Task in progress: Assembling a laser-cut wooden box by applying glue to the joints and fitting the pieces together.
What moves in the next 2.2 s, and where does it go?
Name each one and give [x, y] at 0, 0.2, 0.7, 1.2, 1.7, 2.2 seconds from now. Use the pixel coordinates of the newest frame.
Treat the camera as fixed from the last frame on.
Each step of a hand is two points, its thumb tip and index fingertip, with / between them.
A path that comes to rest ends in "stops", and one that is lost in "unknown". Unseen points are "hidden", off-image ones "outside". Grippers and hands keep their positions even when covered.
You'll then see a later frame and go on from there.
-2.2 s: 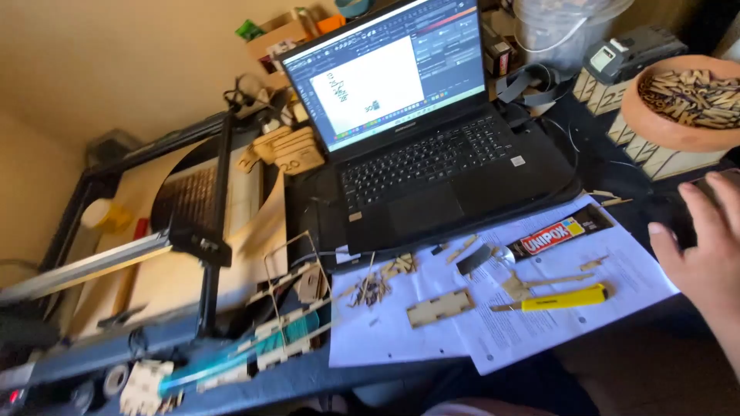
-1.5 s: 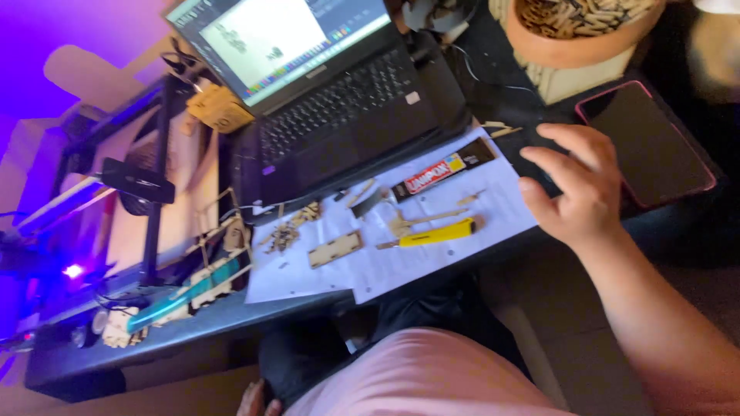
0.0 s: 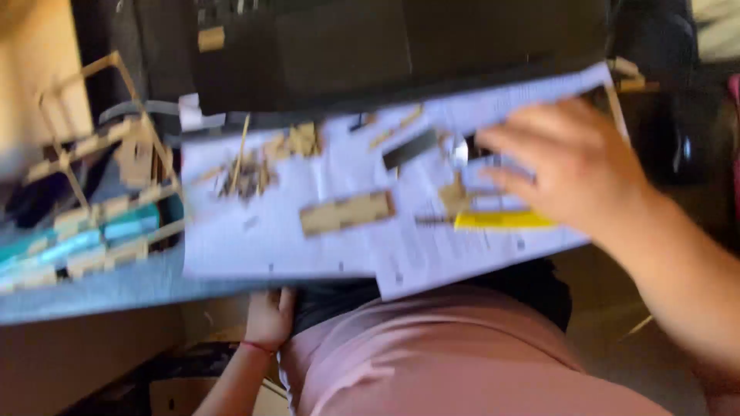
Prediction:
slotted rectangular wooden base: [347, 213] [347, 213] [347, 213] [348, 231] [382, 220] [364, 233]
left hand: [289, 284]/[292, 292] [285, 336]/[256, 306] [319, 256]/[297, 215] [323, 253]/[306, 236] [270, 250]/[282, 250] [218, 339]/[202, 355]
right hand: [482, 170]/[485, 137] [481, 195]/[486, 160] [399, 226]/[386, 211] [386, 235]/[372, 223] [425, 223]/[414, 205] [410, 227]/[409, 215]

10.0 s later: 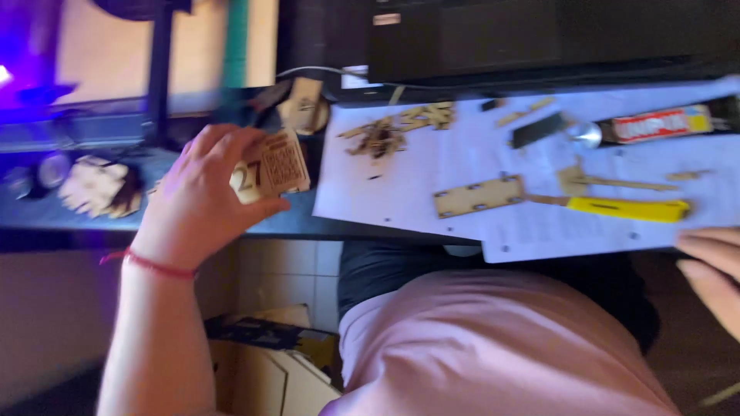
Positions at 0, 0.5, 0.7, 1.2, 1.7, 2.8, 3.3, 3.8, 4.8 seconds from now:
wooden plaque with 27 and QR code: [266, 169] [407, 190] [449, 203] [368, 217] [392, 204] [459, 162] stops
thin wooden applicator stick: [634, 184] [634, 184] [634, 184] [615, 183] [605, 174] [578, 154] [573, 163] [582, 157] [573, 167]
left hand: [282, 207]/[256, 135] [425, 232]/[391, 160] [477, 258]/[422, 169] [371, 219]/[362, 208] [393, 205]/[384, 185] [456, 152]/[456, 146] [454, 150]/[453, 140] [454, 152]/[451, 145] [454, 153]/[450, 150]
right hand: [686, 265]/[680, 237] [603, 266]/[600, 249] [515, 256]/[514, 206] [631, 191]/[625, 171] [649, 180]/[641, 178] [598, 167]/[593, 175] [602, 173]/[592, 181] [605, 167]/[604, 171] [595, 172]/[592, 178]

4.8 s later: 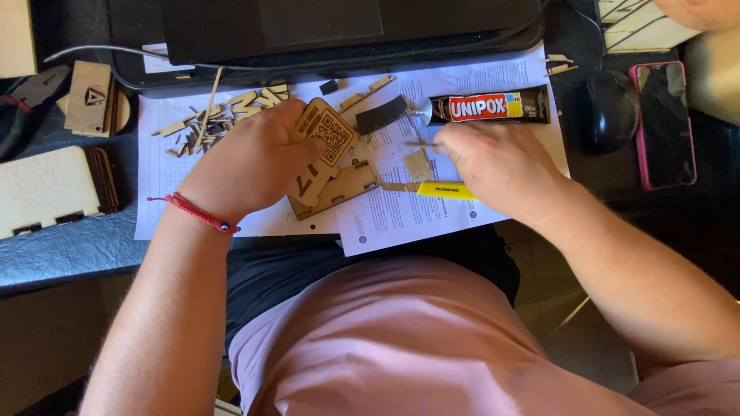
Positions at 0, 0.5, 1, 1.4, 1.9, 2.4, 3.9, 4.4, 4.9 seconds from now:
Unipox glue tube: [483, 107] [483, 107] [470, 121] [467, 122] [472, 127] [470, 125] stops
thin wooden applicator stick: [423, 144] [422, 157] [430, 134] [436, 115] [441, 120] [451, 118] [448, 121] [450, 120] [470, 110]
left hand: [305, 141]/[304, 138] [305, 138]/[304, 136] [306, 141]/[302, 144] [308, 141]/[307, 117] [317, 141]/[284, 119] [391, 130]/[424, 126] [420, 123]/[403, 133] [420, 95]/[406, 102] [367, 127]/[380, 125]
right hand: [442, 147]/[442, 153] [451, 152]/[434, 159] [443, 140]/[435, 102] [436, 144]/[427, 107] [438, 151]/[433, 114] [444, 139]/[446, 104] [444, 143]/[444, 114] [448, 141]/[441, 110] [460, 120]/[454, 88]

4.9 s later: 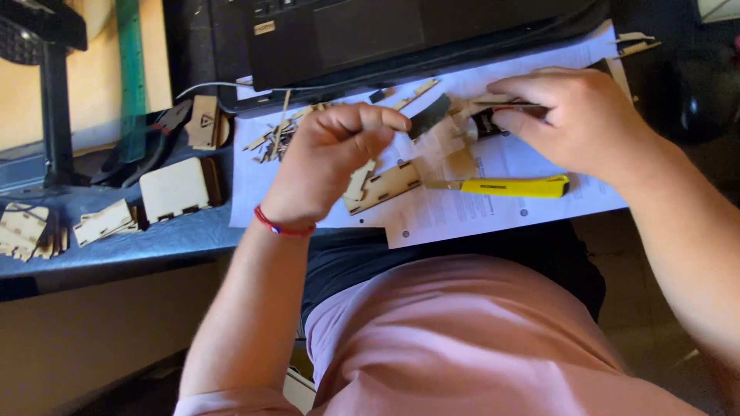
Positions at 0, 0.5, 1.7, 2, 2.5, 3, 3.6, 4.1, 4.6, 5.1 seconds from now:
Unipox glue tube: [504, 119] [503, 116] [531, 104] [531, 103] [531, 98] [524, 112] stops
thin wooden applicator stick: [509, 105] [533, 115] [496, 125] [497, 124] [517, 117] [706, 172] [698, 191] [697, 203] [613, 232] [637, 225]
left hand: [390, 130]/[404, 128] [339, 148]/[351, 180] [446, 124]/[444, 136] [450, 128]/[445, 135] [402, 33]/[399, 52] outside outside unknown
right hand: [498, 116]/[491, 85] [515, 123]/[508, 100] [500, 132]/[489, 117] [492, 131]/[488, 120] [499, 126]/[496, 119] [680, 179]/[674, 151] [686, 193]/[684, 168] [685, 209]/[690, 182] [606, 240]/[613, 219] [631, 233]/[633, 212]

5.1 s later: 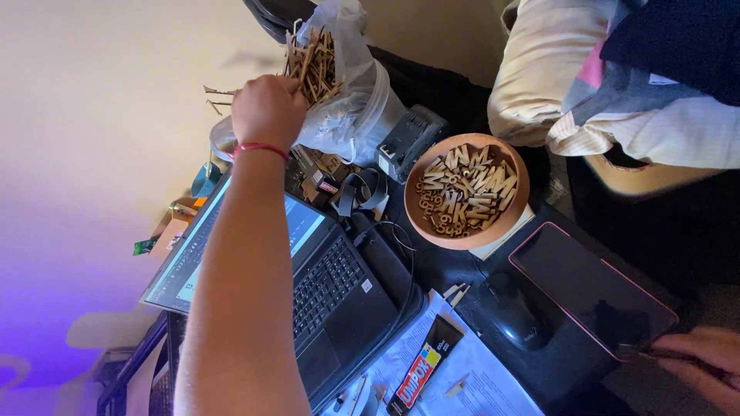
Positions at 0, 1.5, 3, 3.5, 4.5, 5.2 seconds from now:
thin wooden applicator stick: [665, 356] [669, 358] [677, 360] outside outside [400, 387]
left hand: [296, 92]/[308, 106] [266, 107]/[295, 76] [215, 293]/[217, 298] outside outside outside
right hand: [667, 368]/[647, 343] [670, 369]/[650, 340] [682, 370]/[649, 332] outside outside [411, 396]/[392, 379]

